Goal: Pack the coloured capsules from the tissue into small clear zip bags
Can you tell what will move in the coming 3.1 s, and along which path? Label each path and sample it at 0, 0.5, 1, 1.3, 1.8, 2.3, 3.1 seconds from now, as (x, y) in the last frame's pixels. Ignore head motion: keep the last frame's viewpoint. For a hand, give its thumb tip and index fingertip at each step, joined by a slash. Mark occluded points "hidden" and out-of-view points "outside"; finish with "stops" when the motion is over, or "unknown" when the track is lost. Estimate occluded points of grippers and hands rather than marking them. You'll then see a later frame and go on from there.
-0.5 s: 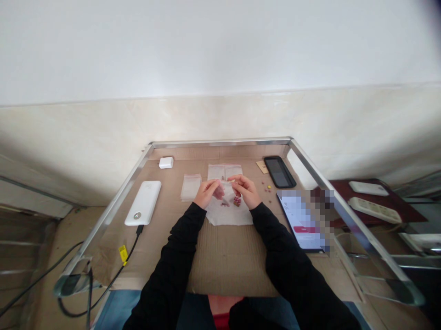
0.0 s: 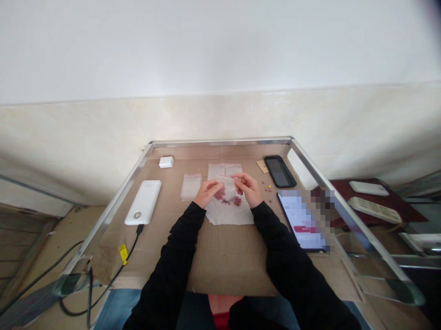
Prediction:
small clear zip bag with reddish capsules: (225, 188) (220, 181) (218, 173) stops
left hand: (224, 184)/(224, 190) (217, 179)/(214, 176) (214, 179)/(210, 173) (215, 180)/(212, 173) (216, 181)/(214, 173) (216, 182)/(214, 175) (201, 181)/(191, 171)
right hand: (236, 180)/(232, 178) (240, 175)/(238, 171) (236, 177)/(232, 178) (235, 178)/(231, 179) stops

